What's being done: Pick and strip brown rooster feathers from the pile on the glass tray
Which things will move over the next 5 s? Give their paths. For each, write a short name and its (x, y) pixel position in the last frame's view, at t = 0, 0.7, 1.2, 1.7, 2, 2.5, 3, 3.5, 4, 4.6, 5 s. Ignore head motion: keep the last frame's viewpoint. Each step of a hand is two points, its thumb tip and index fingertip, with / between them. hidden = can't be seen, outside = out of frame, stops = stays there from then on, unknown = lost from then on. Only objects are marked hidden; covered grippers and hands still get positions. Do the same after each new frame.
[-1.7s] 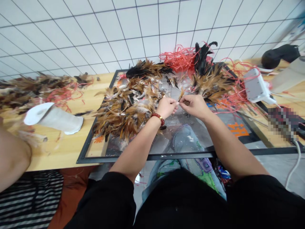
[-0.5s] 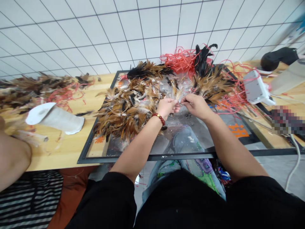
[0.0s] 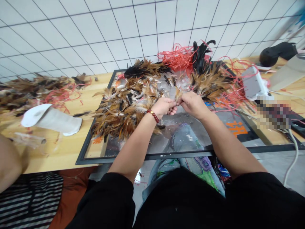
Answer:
small bunch of brown feathers: (178, 95) (155, 85) (151, 85) (150, 86) (151, 85) (165, 87) (177, 91) (180, 91) (172, 88) (155, 87) (154, 87)
left hand: (179, 103)/(177, 106) (159, 89)/(161, 91) (156, 88)/(159, 90) (156, 89)/(159, 90) (157, 89)/(159, 91) (169, 92)/(170, 94) (179, 98)/(179, 101) (179, 101)/(179, 103) (173, 96)/(174, 98) (161, 92)/(163, 93) (160, 92)/(162, 92)
right hand: (181, 102)/(177, 105) (184, 97)/(184, 99) (188, 89)/(183, 90) (192, 94)/(194, 94) (186, 86)/(188, 87) (173, 97)/(175, 98) (177, 91)/(181, 95) (177, 97)/(179, 100) (178, 93)/(181, 96) (186, 97)/(186, 98) (185, 96)/(186, 96)

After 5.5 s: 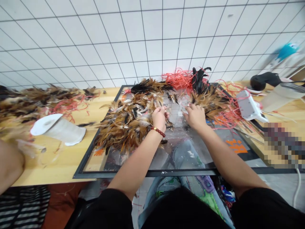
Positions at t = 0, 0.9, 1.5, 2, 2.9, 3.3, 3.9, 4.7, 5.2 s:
small bunch of brown feathers: (158, 102) (158, 103) (167, 106) (171, 107) (153, 101) (155, 100) (165, 101) stops
left hand: (166, 107)/(166, 109) (164, 108)/(167, 109) (171, 111)/(172, 111) (173, 112)/(172, 113) (156, 105)/(157, 105) (160, 105)/(161, 106) (168, 107)/(169, 108) (170, 109)/(171, 112) (169, 108)/(169, 109)
right hand: (185, 112)/(186, 112) (185, 113)/(183, 113) (174, 110)/(177, 112) (174, 110)/(175, 111) (171, 103)/(174, 104) (171, 104)/(175, 107) (173, 104)/(178, 105) (166, 108)/(171, 108) (166, 106)/(169, 105)

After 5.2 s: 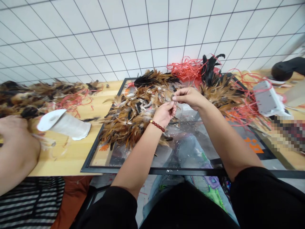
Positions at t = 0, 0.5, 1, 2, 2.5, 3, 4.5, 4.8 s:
small bunch of brown feathers: (169, 96) (158, 91) (160, 93) (155, 90) (157, 91) (169, 97) (178, 101) (177, 102)
dark brown feather: hidden hidden (174, 98) (197, 89) (190, 108) (195, 99) (189, 104) (189, 105)
left hand: (174, 102)/(175, 103) (162, 94)/(163, 95) (170, 98)/(170, 100) (162, 93)/(162, 94) (166, 94)/(165, 97) (177, 101)/(176, 104) (183, 106)/(184, 107) (183, 106)/(183, 106)
right hand: (171, 100)/(174, 98) (175, 102)/(175, 102) (178, 95)/(177, 96) (194, 92)/(198, 93) (198, 111)/(198, 111) (192, 107)/(196, 108) (187, 111)/(192, 114) (186, 111)/(191, 113)

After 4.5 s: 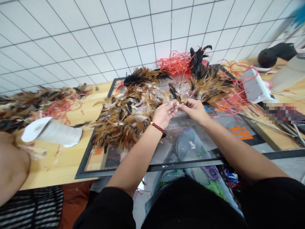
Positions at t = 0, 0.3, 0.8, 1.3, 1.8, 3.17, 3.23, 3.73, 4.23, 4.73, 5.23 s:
small bunch of brown feathers: (168, 97) (167, 98) (172, 98) (179, 101) (165, 96) (167, 94) (168, 94) (179, 100) (182, 105) (170, 94) (167, 96)
dark brown feather: (179, 99) (179, 100) (182, 98) (184, 99) (192, 89) hidden hidden hidden hidden hidden hidden
left hand: (174, 102)/(174, 102) (173, 101)/(173, 102) (178, 105)/(178, 106) (183, 110)/(182, 113) (171, 102)/(173, 104) stops
right hand: (177, 106)/(183, 109) (177, 106)/(182, 108) (180, 102)/(182, 105) (181, 102)/(184, 103) (188, 95)/(189, 100) (183, 108)/(182, 108) (184, 106)/(182, 107) (182, 110)/(182, 112) (183, 107)/(183, 109) (183, 102)/(183, 100) (183, 101)/(186, 98)

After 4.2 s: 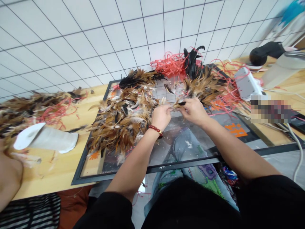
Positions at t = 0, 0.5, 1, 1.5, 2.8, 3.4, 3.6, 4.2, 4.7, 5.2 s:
small bunch of brown feathers: (177, 106) (165, 95) (162, 97) (163, 94) (168, 100) (154, 95) (154, 96) (167, 102) (165, 97) (162, 95)
greenish-black feather: hidden hidden hidden hidden (177, 108) (177, 108) (177, 106) (172, 98) (169, 93) (164, 91)
left hand: (171, 110)/(173, 113) (172, 101)/(171, 105) (169, 101)/(168, 103) (169, 100)/(169, 101) (173, 105)/(174, 106) (160, 100)/(162, 101) (161, 100)/(163, 101) (175, 106)/(177, 107) (172, 102)/(172, 105) (168, 99)/(167, 103)
right hand: (179, 108)/(179, 109) (178, 102)/(178, 100) (178, 102)/(181, 98) (172, 109)/(173, 109) (173, 113)/(175, 98) (184, 108)/(181, 107) (184, 106)/(184, 108) (176, 103)/(177, 104) (177, 101)/(178, 103) (170, 114)/(171, 107)

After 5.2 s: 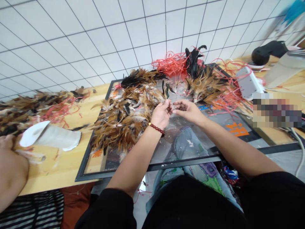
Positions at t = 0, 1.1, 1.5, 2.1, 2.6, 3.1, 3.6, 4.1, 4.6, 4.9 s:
small bunch of brown feathers: (163, 94) (154, 91) (158, 95) (169, 101) (171, 101) (180, 104) (181, 105) (178, 107) (140, 95) (141, 95)
left hand: (169, 98)/(169, 102) (163, 95)/(164, 99) (165, 101)/(167, 104) (176, 109)/(178, 112) (179, 109)/(176, 113) (183, 117)/(183, 119) (182, 116)/(182, 119) (180, 116)/(178, 120) (144, 97)/(144, 102) (147, 100)/(148, 104)
right hand: (172, 112)/(173, 107) (184, 106)/(180, 104) (179, 101)/(182, 103) (176, 104)/(177, 104) (179, 107)/(176, 108) (179, 113)/(179, 112) (179, 115)/(180, 111) (175, 115)/(177, 115) (169, 99)/(164, 101) (167, 95)/(168, 98)

